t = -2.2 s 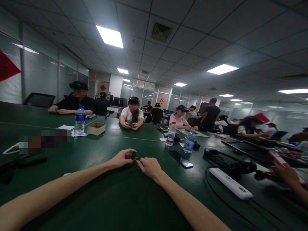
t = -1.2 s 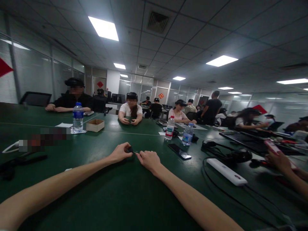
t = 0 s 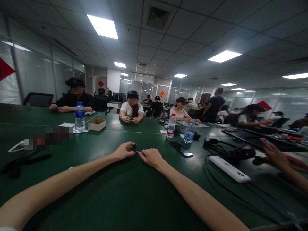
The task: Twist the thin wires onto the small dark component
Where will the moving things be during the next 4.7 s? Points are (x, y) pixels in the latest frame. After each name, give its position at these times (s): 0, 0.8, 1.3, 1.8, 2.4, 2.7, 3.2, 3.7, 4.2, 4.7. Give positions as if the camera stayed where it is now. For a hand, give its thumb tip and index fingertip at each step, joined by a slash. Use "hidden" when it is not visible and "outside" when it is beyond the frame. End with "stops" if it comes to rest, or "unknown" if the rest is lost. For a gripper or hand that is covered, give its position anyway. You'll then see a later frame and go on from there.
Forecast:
left hand: (135, 153)/(136, 146) (134, 154)/(138, 146) (133, 154)/(138, 146) (134, 155)/(138, 147) (133, 153)/(138, 148) (132, 148)/(137, 147) (131, 145)/(136, 145) stops

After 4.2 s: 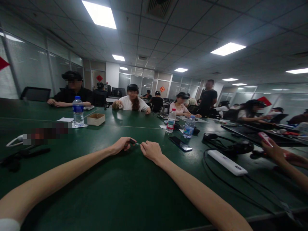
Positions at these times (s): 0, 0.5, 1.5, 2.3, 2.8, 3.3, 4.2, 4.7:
left hand: (130, 138)/(136, 141) (131, 139)/(136, 141) (129, 147)/(136, 144) (130, 147)/(134, 139) (133, 146)/(133, 139) stops

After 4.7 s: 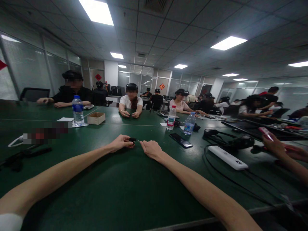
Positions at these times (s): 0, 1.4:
small dark component: (132, 140) (149, 147)
thin wire: (138, 141) (152, 135)
left hand: (134, 143)/(134, 143) (148, 149)/(151, 147)
right hand: (141, 143)/(144, 146) (153, 137)/(156, 140)

